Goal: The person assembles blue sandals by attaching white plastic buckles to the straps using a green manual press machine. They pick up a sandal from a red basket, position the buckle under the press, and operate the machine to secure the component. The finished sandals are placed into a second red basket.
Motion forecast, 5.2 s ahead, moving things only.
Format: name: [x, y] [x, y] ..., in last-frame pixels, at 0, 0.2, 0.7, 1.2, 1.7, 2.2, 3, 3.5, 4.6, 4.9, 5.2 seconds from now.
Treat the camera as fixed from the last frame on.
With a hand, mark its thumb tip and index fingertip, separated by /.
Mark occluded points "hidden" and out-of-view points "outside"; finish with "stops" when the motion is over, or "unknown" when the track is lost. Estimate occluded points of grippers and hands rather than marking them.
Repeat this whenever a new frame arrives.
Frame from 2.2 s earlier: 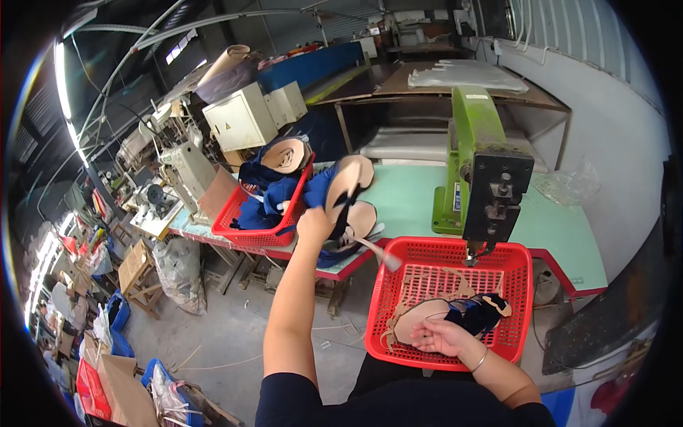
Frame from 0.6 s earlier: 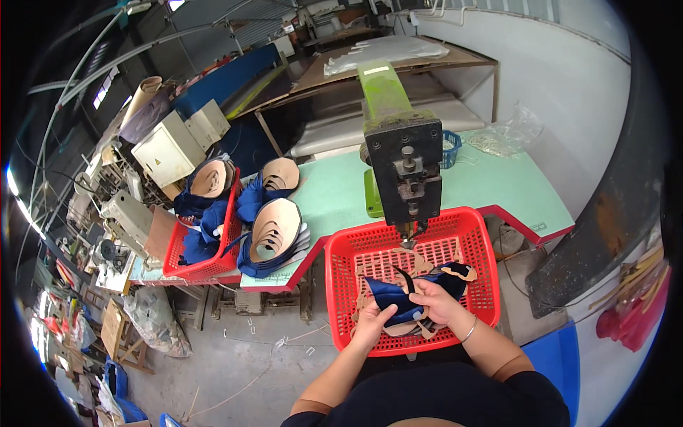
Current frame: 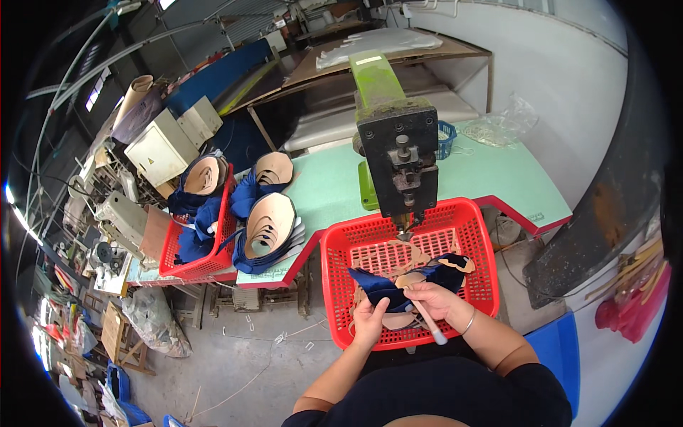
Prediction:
blue sandal upper with beige lining: [386, 291] [385, 287] [388, 288] [410, 257] [407, 284] [417, 292] [430, 261] [410, 264] [398, 273] [413, 264] [421, 256]
left hand: [387, 300]/[387, 291] [387, 299]/[387, 290] [394, 299]/[393, 290] [379, 290]/[366, 277] [400, 292]/[409, 284] [411, 283]/[413, 269] [416, 240]/[417, 250] [388, 252]/[391, 261] [371, 264]/[382, 258] [402, 258]/[400, 248] [407, 252]/[405, 247]
right hand: [408, 291]/[403, 292] [410, 286]/[402, 289] [406, 287]/[409, 281] [428, 304]/[424, 301] [426, 268]/[426, 265] [435, 267]/[428, 260] [452, 224]/[443, 226] [428, 230]/[423, 233] [404, 243]/[408, 245] [406, 237]/[410, 233] [436, 245]/[426, 243]

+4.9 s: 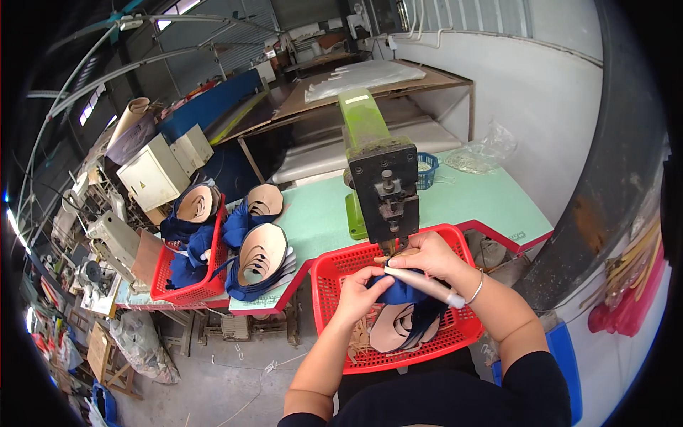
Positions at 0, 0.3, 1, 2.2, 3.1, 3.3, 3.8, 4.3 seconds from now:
blue sandal upper with beige lining: [400, 287] [408, 280] [394, 284] [409, 272] [407, 297] [417, 297] [427, 281] [427, 271]
left hand: [390, 282]/[388, 273] [395, 277]/[392, 272] [371, 283]/[371, 281] [380, 269]/[382, 271] [387, 282]/[388, 281] [394, 279]/[396, 277] [397, 266]/[396, 271] [390, 268]/[393, 272]
right hand: [393, 262]/[396, 259] [422, 268]/[413, 267] [395, 272]/[391, 267] [414, 271]/[416, 259] [414, 292]/[415, 276] [421, 287]/[417, 280] [430, 266]/[430, 267] [425, 258]/[429, 257]

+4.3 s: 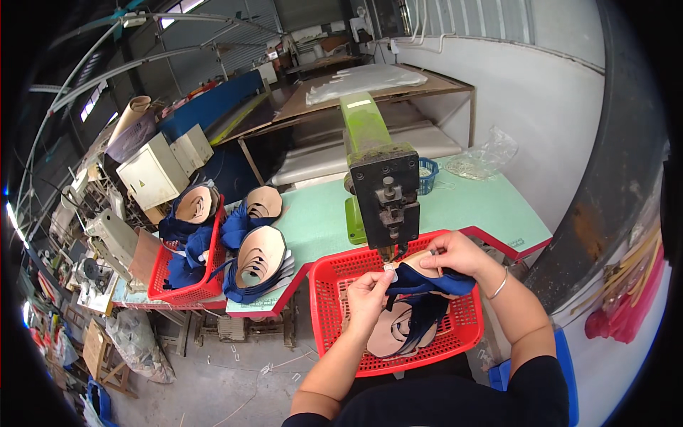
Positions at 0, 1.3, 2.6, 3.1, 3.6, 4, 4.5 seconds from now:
blue sandal upper with beige lining: [425, 276] [411, 269] [391, 290] [372, 309] [385, 344] [255, 241] [256, 254]
left hand: [389, 273]/[391, 277] [374, 254]/[378, 256] [362, 317]/[343, 286] [352, 327]/[349, 321] [368, 337]/[374, 311] [241, 250]/[238, 241] [248, 248]/[238, 233]
right hand: [423, 263]/[428, 262] [420, 257]/[420, 252] [391, 303]/[400, 295] [390, 321]/[391, 316] [392, 313]/[378, 312] [393, 326]/[384, 326] [418, 308]/[416, 305]

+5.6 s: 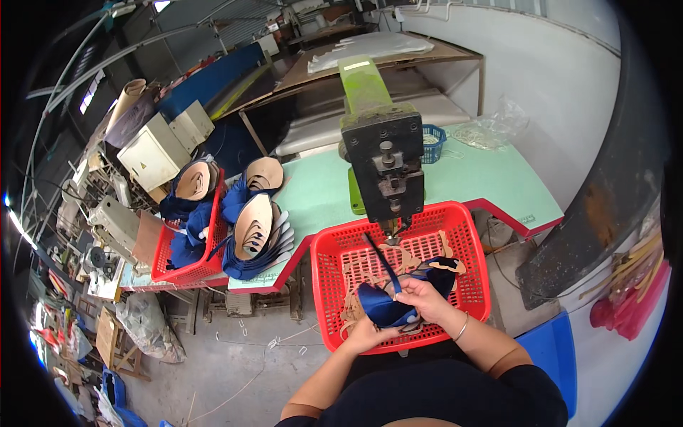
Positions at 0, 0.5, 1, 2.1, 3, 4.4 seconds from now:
blue sandal upper with beige lining: [386, 304] [373, 293] [389, 294] [404, 289] [405, 270] [389, 281]
left hand: [393, 321]/[394, 316] [384, 302]/[383, 300] [393, 306]/[397, 280] [402, 273]/[403, 272] [391, 251]/[392, 255] [368, 273]/[378, 261]
right hand: [399, 295]/[392, 289] [398, 298]/[393, 298] [408, 297]/[407, 287] [430, 254]/[426, 253] [428, 234]/[426, 241] [397, 246]/[400, 250]

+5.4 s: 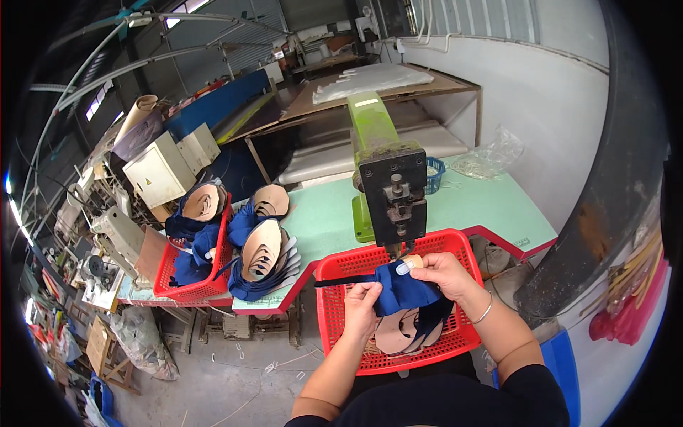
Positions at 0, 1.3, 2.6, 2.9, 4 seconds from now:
blue sandal upper with beige lining: [402, 286] [404, 283] [431, 287] [432, 287] [423, 247]
left hand: [378, 286]/[378, 285] [380, 266]/[381, 266] [406, 275]/[406, 272] [403, 272]/[403, 273] [401, 270]/[405, 273]
right hand: [413, 271]/[411, 270] [405, 272]/[410, 269] [437, 276]/[430, 271] [436, 273]/[428, 269] [413, 230]/[408, 226]

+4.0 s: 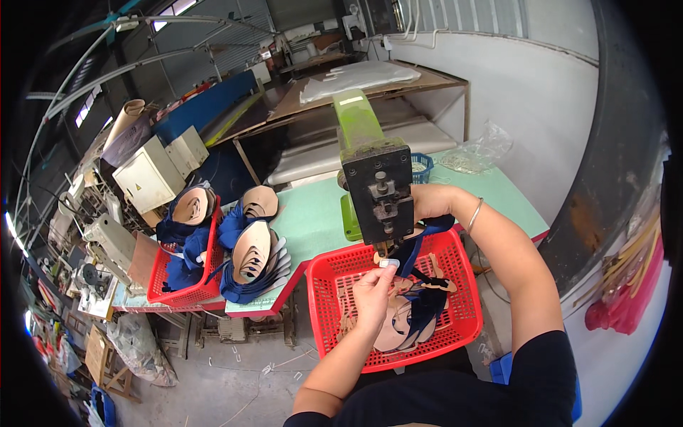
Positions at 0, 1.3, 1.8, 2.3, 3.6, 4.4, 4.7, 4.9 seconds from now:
blue sandal upper with beige lining: [412, 243] [405, 267] [397, 276] [381, 281] [361, 318] [256, 241] [244, 249] [246, 247]
left hand: [390, 267]/[395, 271] [372, 251]/[372, 253] [357, 258]/[361, 259] [348, 308]/[333, 282] [370, 337]/[338, 304] [240, 246]/[239, 237] [236, 256]/[226, 251] [265, 262]/[248, 246]
right hand: [402, 227]/[396, 223] [416, 255]/[414, 253] [403, 267]/[402, 263] [387, 297]/[386, 293] [373, 315]/[366, 315] [388, 308]/[377, 313] [404, 313]/[399, 317] [419, 306]/[414, 308]

